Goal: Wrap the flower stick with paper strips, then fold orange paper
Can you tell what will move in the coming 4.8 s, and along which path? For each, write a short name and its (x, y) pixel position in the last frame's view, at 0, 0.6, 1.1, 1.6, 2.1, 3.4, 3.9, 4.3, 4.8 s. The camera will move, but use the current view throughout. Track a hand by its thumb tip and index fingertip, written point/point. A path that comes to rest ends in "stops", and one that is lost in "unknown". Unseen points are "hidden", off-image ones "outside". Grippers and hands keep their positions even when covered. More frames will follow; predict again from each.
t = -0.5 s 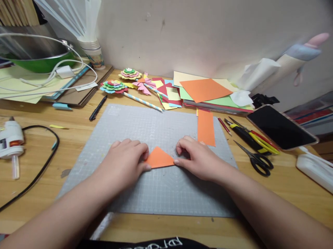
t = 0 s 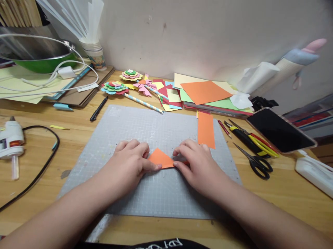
pleated orange paper: (160, 160) (161, 160) (160, 161) (159, 159) (157, 162) (154, 153) (161, 164) stops
left hand: (154, 168)/(161, 170) (150, 166)/(159, 169) (151, 168)/(159, 171) (156, 179)/(160, 167) (126, 186)/(127, 166) (166, 185)/(169, 188) (154, 170)/(151, 179) (158, 176)/(155, 182) (153, 174)/(154, 179)
right hand: (178, 159)/(175, 158) (183, 189)/(167, 166) (199, 183)/(187, 182) (180, 187)/(165, 170) (180, 186)/(166, 169) (182, 161)/(179, 162) (171, 173)/(170, 173) (169, 173)/(169, 179) (171, 173)/(168, 178)

